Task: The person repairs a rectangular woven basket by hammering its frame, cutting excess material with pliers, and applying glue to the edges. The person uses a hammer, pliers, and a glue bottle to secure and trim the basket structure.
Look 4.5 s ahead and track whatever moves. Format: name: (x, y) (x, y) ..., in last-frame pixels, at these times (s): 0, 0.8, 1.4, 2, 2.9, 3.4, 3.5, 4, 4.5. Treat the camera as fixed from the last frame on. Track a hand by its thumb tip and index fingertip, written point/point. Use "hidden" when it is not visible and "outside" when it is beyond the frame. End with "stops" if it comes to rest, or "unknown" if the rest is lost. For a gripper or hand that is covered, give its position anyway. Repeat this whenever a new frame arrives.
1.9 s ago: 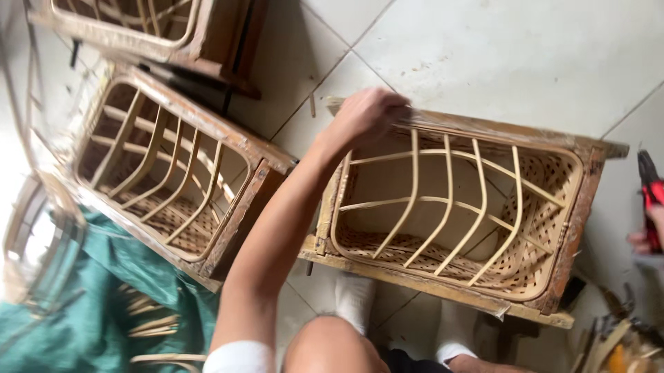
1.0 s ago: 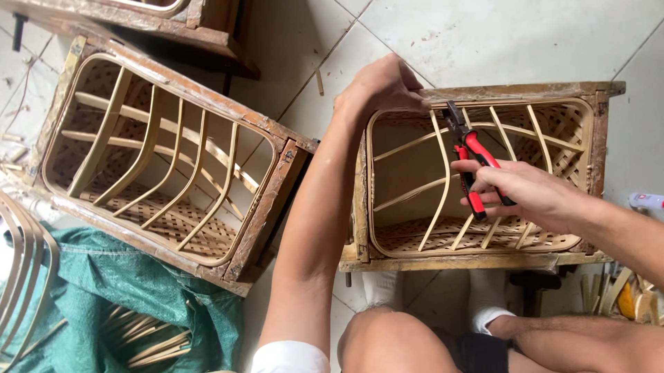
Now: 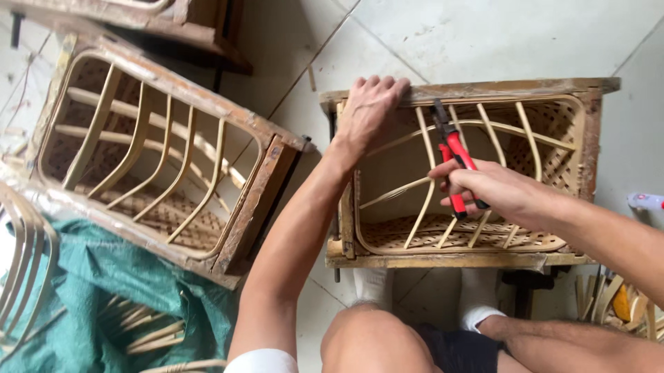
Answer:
woven basket in wooden frame: (467, 174) (452, 186) (450, 185) (454, 183) (452, 183) (444, 178) (444, 178) (465, 169) (463, 173)
red and black pliers: (453, 151) (514, 162) (518, 160) (528, 160) (481, 157) (564, 151) (564, 151) (535, 144) (423, 142)
left hand: (391, 102)/(403, 86) (396, 111)/(412, 75) (431, 111)/(439, 98) (407, 113)/(415, 79) (391, 102)/(392, 108) (328, 157)/(320, 145) (337, 176)/(324, 157) (348, 183)/(333, 157) (350, 185)/(334, 157)
right hand: (451, 184)/(435, 180) (513, 193)/(487, 185) (525, 190)/(500, 187) (529, 199)/(504, 185) (484, 183)/(473, 192) (561, 178)/(537, 170) (560, 174)/(536, 170) (545, 186)/(516, 172) (420, 169)/(413, 166)

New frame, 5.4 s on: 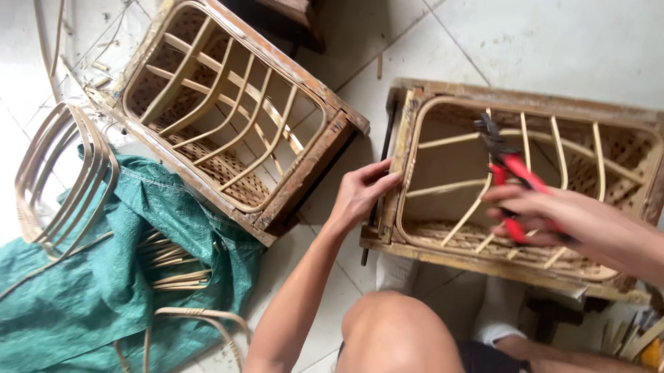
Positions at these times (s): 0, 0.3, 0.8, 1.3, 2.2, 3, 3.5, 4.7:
woven basket in wooden frame: (524, 189) (535, 191) (508, 191) (501, 193) (505, 197) (522, 201) (519, 198) (516, 198)
red and black pliers: (506, 171) (577, 215) outside (650, 252) stops
glue bottle with red cap: outside outside outside outside outside (548, 150) (515, 125) (540, 129)
left hand: (395, 179)/(390, 161) (413, 258)/(417, 232) (404, 271)/(442, 252) (404, 265)/(423, 245) (408, 267)/(418, 241) (401, 183)/(386, 157) stops
right hand: (511, 196)/(500, 198) outside/(649, 273) (627, 274)/(628, 291) (625, 283)/(633, 283) outside (537, 171)/(556, 140) (514, 145)/(528, 113) (538, 142)/(553, 117)

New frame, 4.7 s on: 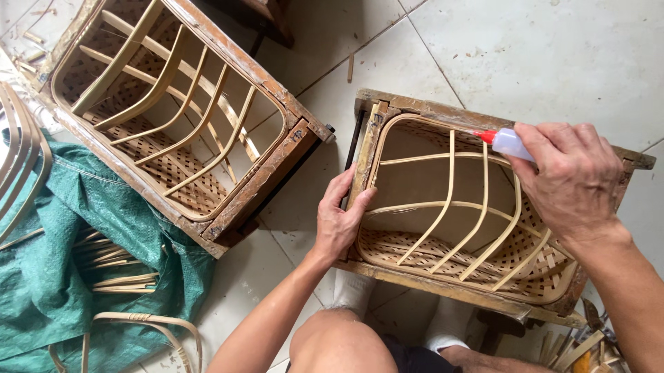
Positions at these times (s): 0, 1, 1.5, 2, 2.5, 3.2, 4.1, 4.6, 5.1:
woven basket in wooden frame: (482, 207) (470, 211) (474, 212) (473, 215) (469, 213) (464, 211) (456, 210) stops
glue bottle with red cap: (509, 143) (552, 160) (566, 166) (586, 175) (616, 183) (641, 192) (591, 258) (587, 288) (576, 287)
right hand: (507, 155)/(522, 132) (551, 174)/(569, 154) (563, 176)/(584, 163) (582, 184)/(602, 174) (611, 194)/(634, 182) (638, 203)/(657, 193) (595, 259)/(580, 260) (592, 285)/(576, 285) (584, 289)/(565, 289)

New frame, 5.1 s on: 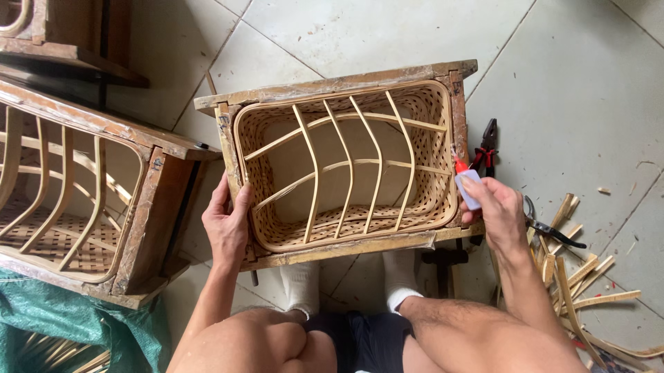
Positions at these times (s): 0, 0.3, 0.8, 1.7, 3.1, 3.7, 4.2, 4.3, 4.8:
woven basket in wooden frame: (342, 166) (342, 165) (343, 166) (341, 164) (376, 90) stops
glue bottle with red cap: (468, 185) (474, 212) (470, 221) (469, 257) (494, 169) (486, 170) (469, 169) (472, 169) (446, 169)
left hand: (247, 188)/(231, 168) (247, 188)/(232, 168) (247, 187)/(232, 167) (246, 189)/(223, 170) (316, 188)/(324, 166) (309, 181)/(297, 150) (288, 167)/(265, 138) stops
right hand: (470, 184)/(464, 192) (474, 212)/(468, 215) (472, 219)/(465, 223) (470, 255)/(464, 262) (498, 179)/(505, 159) (493, 183)/(497, 159) (478, 182)/(481, 159) (480, 184)/(483, 160) (453, 184)/(455, 158)

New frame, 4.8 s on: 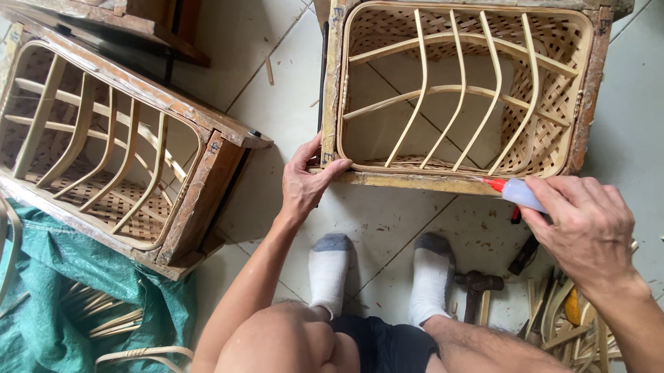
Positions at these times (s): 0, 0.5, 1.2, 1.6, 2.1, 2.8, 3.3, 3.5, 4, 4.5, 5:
woven basket in wooden frame: (462, 91) (458, 95) (452, 92) (452, 96) (446, 100) (439, 103) (439, 101) (439, 103) (427, 99) (432, 98) (434, 98)
glue bottle with red cap: (520, 193) (496, 194) (475, 190) (452, 188) (429, 188) (409, 193) (405, 134) (367, 113) (340, 113) (348, 72) (335, 80)
left hand: (346, 163)/(327, 131) (348, 167)/(328, 133) (343, 166)/(326, 136) (335, 162)/(325, 137) (333, 162)/(324, 138) (329, 162)/(323, 140) (323, 159)/(324, 141) stops
right hand: (524, 210)/(535, 183) (501, 212)/(508, 184) (476, 207)/(484, 179) (460, 207)/(461, 178) (434, 207)/(437, 177) (414, 210)/(417, 181) (420, 141)/(408, 113) (384, 100)/(362, 88) (357, 99)/(332, 92) (365, 55)/(345, 47) (351, 64)/(327, 55)

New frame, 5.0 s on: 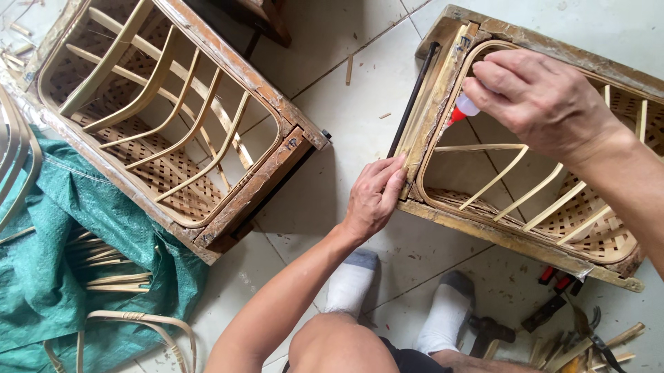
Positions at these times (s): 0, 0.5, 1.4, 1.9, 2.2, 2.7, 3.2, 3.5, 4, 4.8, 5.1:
woven basket in wooden frame: (550, 150) (553, 151) (557, 149) (550, 150) (558, 149) (558, 152) (562, 156) (559, 158) (550, 157) (525, 157) (519, 158)
glue bottle with red cap: (467, 105) (499, 59) (507, 25) (553, 1) (574, 68) (565, 72) (597, 87) (611, 92) outside outside (650, 235)
left hand: (400, 174)/(403, 156) (400, 173)/(403, 156) (402, 172)/(404, 155) (402, 173)/(403, 154) (402, 173)/(404, 153) (402, 173)/(404, 154) (402, 174)/(404, 156) (402, 174)/(405, 158) (395, 173)/(399, 157) (384, 167)/(388, 156) (383, 165)/(388, 155)
right hand: (491, 95)/(472, 79) (520, 40)/(505, 33) (527, 0)/outside outside (568, 85)/(591, 61) (564, 87)/(587, 72) (599, 97)/(621, 90) (614, 99)/(633, 97) outside outside/(653, 227) outside/(632, 236)

